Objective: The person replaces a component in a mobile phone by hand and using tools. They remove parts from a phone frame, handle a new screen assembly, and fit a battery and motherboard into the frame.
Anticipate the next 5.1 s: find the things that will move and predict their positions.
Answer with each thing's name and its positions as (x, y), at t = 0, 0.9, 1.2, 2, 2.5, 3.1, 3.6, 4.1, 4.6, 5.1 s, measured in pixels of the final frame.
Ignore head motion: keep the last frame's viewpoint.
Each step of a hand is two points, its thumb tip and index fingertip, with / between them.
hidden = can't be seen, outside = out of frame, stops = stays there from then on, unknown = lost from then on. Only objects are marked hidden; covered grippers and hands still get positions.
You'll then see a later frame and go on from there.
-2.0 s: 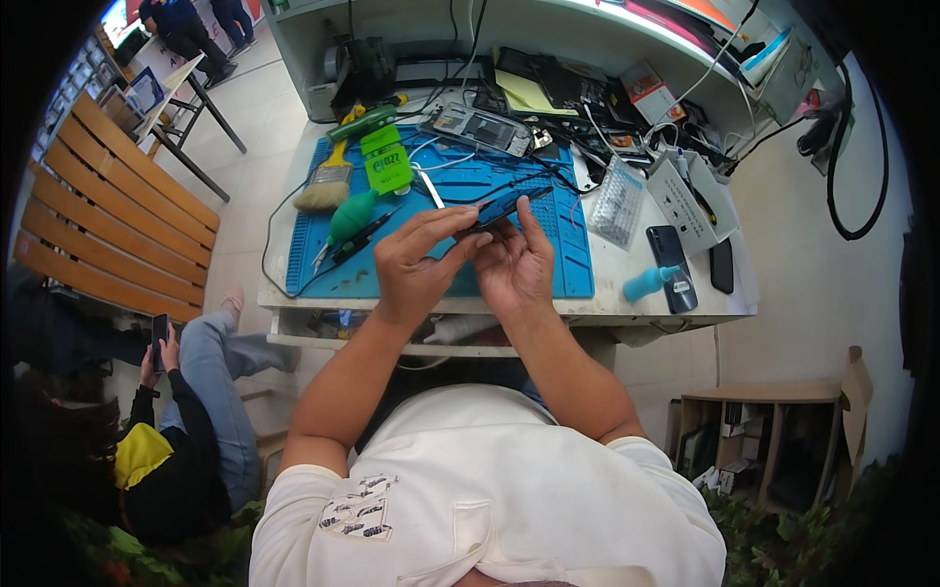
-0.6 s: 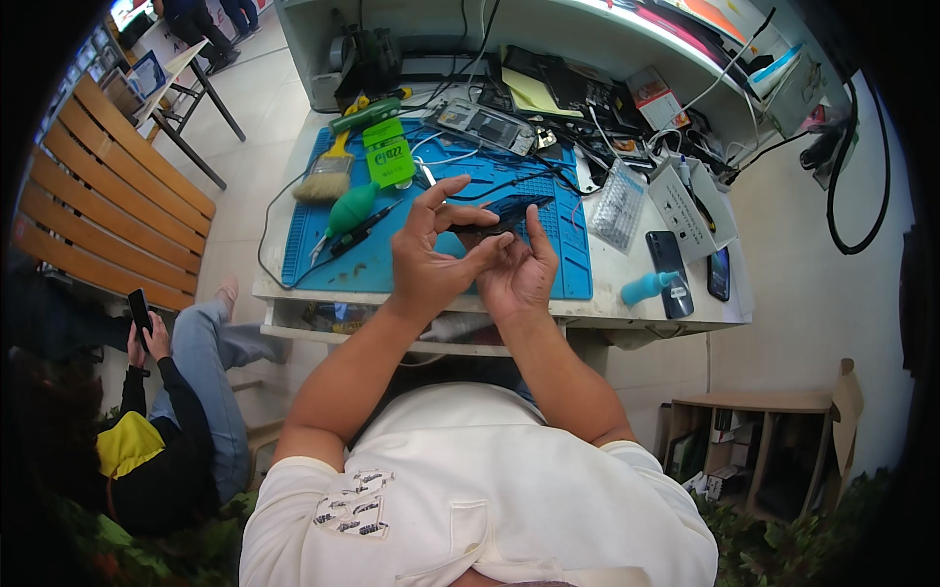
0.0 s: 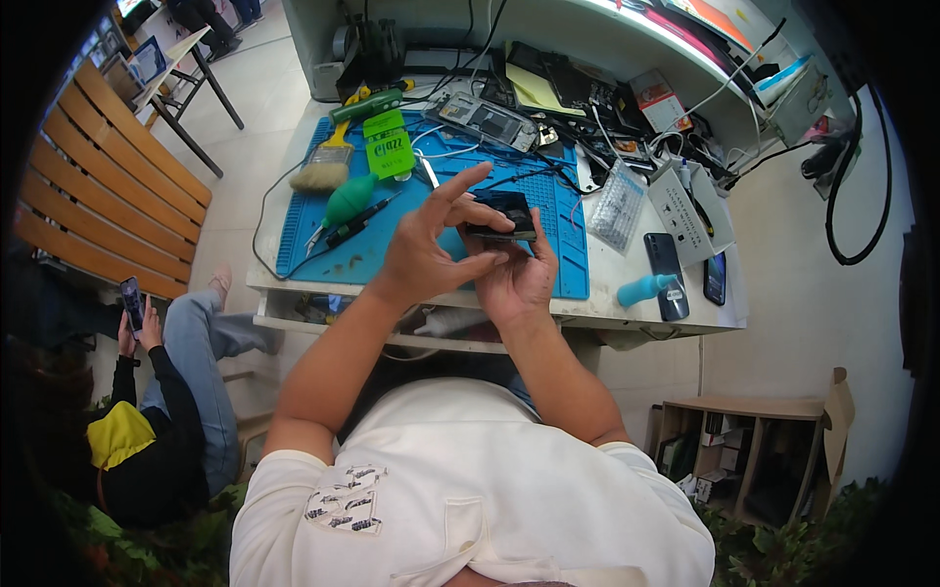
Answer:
black Samsung phone with open back: (499, 216) (492, 227) (489, 227) (478, 230) (481, 227) (478, 217) (471, 223) (462, 227) (449, 208) (454, 207)
left hand: (500, 261)/(486, 165) (483, 263)/(495, 195) (475, 268)/(496, 206) (455, 218)/(454, 238) (471, 234)/(459, 236) (479, 244)/(461, 239) (445, 176)/(446, 171) (431, 171)/(429, 172) (412, 149)/(408, 154) (416, 150)/(413, 154)
right hand: (544, 211)/(494, 204) (533, 219)/(493, 209) (516, 212)/(482, 215) (491, 233)/(467, 241) (492, 236)/(469, 245) (495, 207)/(478, 210) (494, 206)/(474, 207) (484, 210)/(475, 218) (463, 236)/(450, 233) (474, 233)/(462, 236)

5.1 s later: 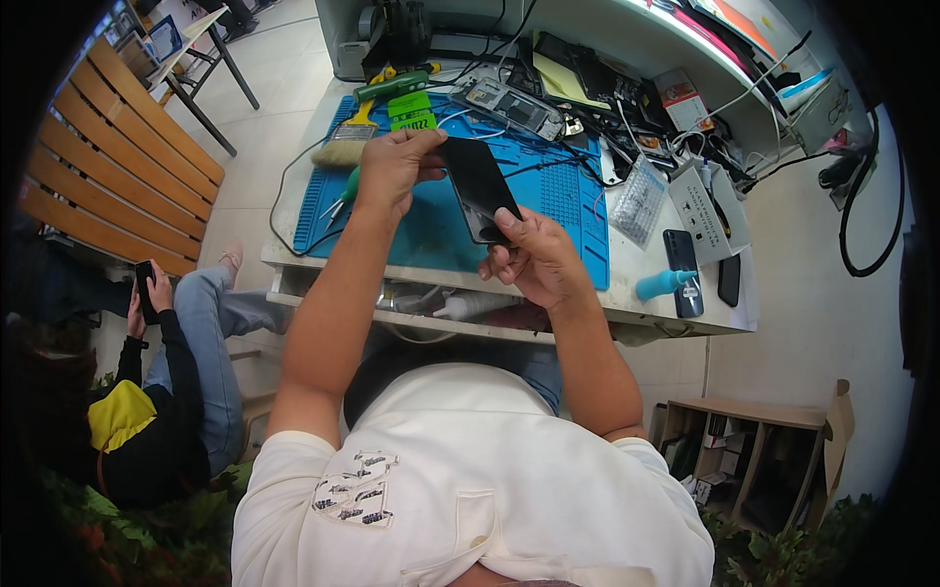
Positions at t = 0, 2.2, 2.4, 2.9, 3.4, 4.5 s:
black Samsung phone with open back: (480, 189) (457, 213) (464, 216) (462, 223) (472, 232) (527, 220)
left hand: (443, 131)/(440, 135) (458, 170)/(456, 150) (474, 179)/(471, 160) (476, 175)/(474, 166) (491, 193)/(489, 169) (502, 231)/(496, 217)
right hand: (503, 216)/(489, 219) (486, 227)/(493, 247) (487, 215)/(497, 241) (484, 220)/(489, 251) (485, 242)/(494, 262) (517, 230)/(522, 205)

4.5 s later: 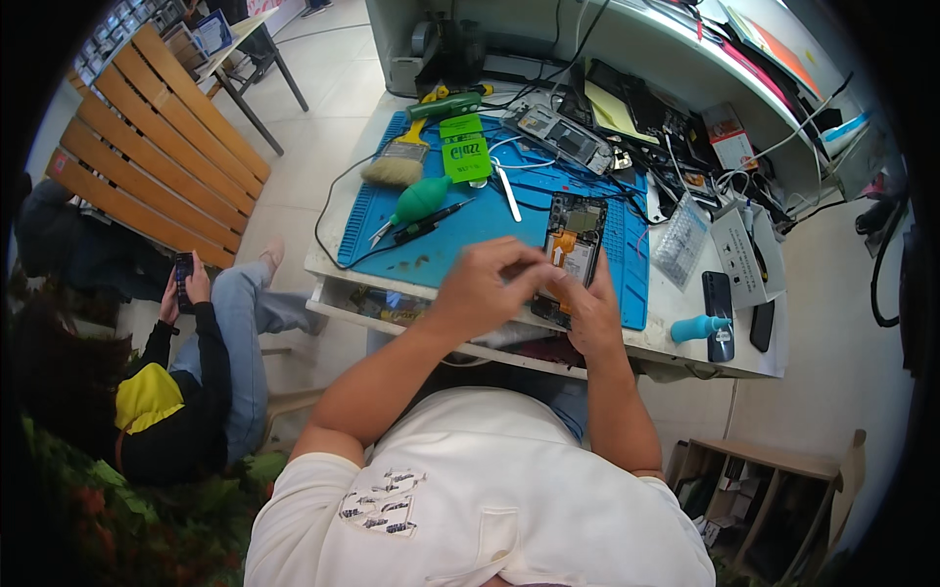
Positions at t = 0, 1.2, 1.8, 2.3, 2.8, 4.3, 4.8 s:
black Samsung phone with open back: (570, 255) (556, 267) (585, 238) (569, 269) stops
silver metal tweezers: (507, 191) (507, 191) (507, 191) (507, 191) (478, 180) (537, 230) (536, 231)
left hand: (544, 266)/(539, 250) (505, 190)/(484, 187) (568, 296)/(548, 240) (511, 182)/(478, 162) (470, 188)/(468, 177) (526, 236)/(538, 221) (524, 239)/(536, 224)
right hand: (559, 264)/(565, 239) (557, 269)/(550, 240) (587, 244)/(580, 213) (566, 269)/(569, 239) (565, 275)/(564, 239) stops

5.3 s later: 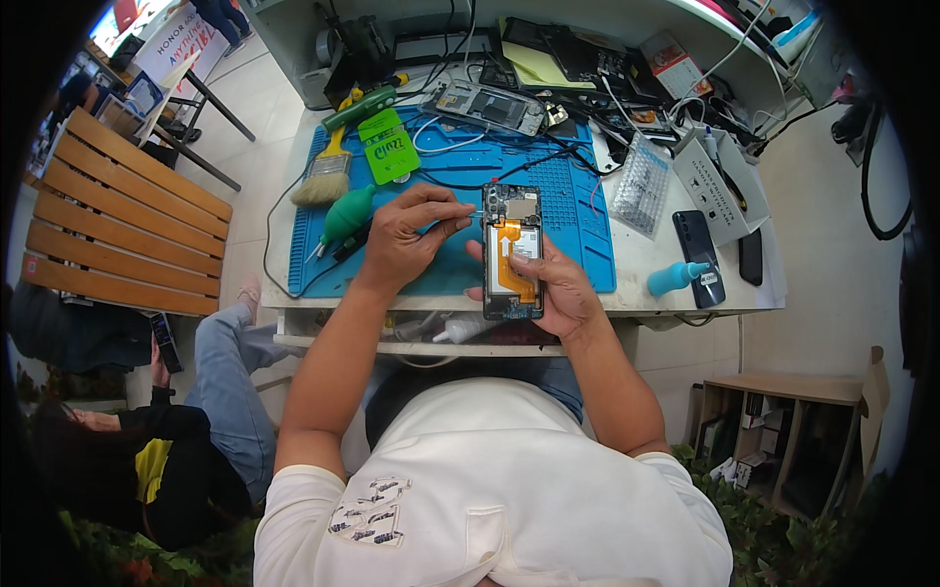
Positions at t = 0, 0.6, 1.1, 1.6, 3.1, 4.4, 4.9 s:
black Samsung phone with open back: (513, 252) (514, 252) (514, 253) (515, 254) (516, 225) (479, 237) (539, 227)
silver metal tweezers: (469, 215) (470, 216) (469, 217) (467, 217) (411, 208) stops

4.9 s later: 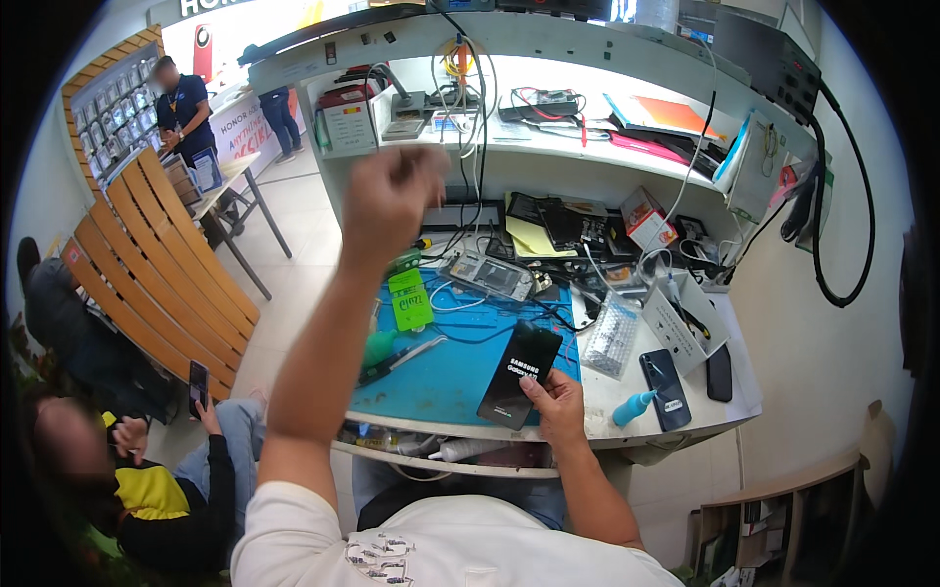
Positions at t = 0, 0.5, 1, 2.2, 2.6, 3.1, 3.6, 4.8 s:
black Samsung phone with open back: (520, 374) (512, 378) (511, 379) (523, 371) (532, 371) (502, 383) (509, 363) (541, 317)
thin yellow rubber band: hidden hidden (453, 42) (452, 318) (462, 344) (483, 341) (502, 354) (512, 368)
small bunch of yellow rubber bands: hidden (448, 59) (456, 45) (461, 339) stops
left hand: (445, 159)/(443, 160) (440, 39)/(434, 40) (460, 17)/(456, 33) (459, 328)/(463, 310) (452, 341)/(464, 329) (488, 360)/(462, 302) (501, 400)/(472, 347) (486, 447)/(475, 447)
right hand: (524, 380)/(522, 374) (518, 385)/(521, 386) (515, 384)/(519, 390) (528, 378)/(527, 369) (536, 367)/(532, 351) (505, 375)/(503, 361) (516, 358)/(514, 351) (553, 302)/(549, 302)

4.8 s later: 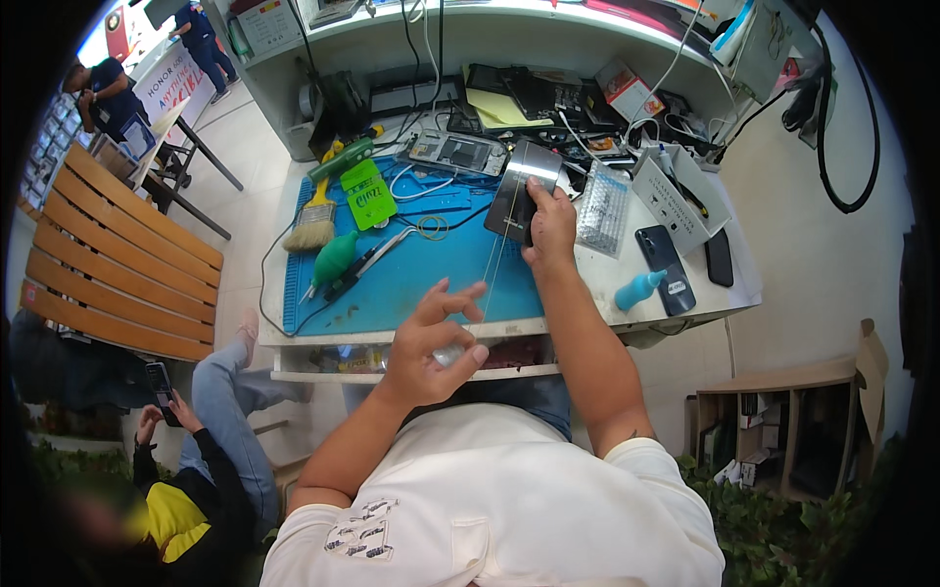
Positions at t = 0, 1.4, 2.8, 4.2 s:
black Samsung phone with open back: (523, 192) (500, 163) (489, 165) (492, 167)
thin yellow rubber band: (498, 252) (483, 243) stops
left hand: (482, 351)/(468, 352) (477, 319)/(497, 307) (497, 325)/(499, 312) (494, 325)/(497, 317)
right hand: (535, 175)/(530, 176) (506, 146)/(504, 148) (496, 147)/(497, 153) (498, 150)/(499, 157)

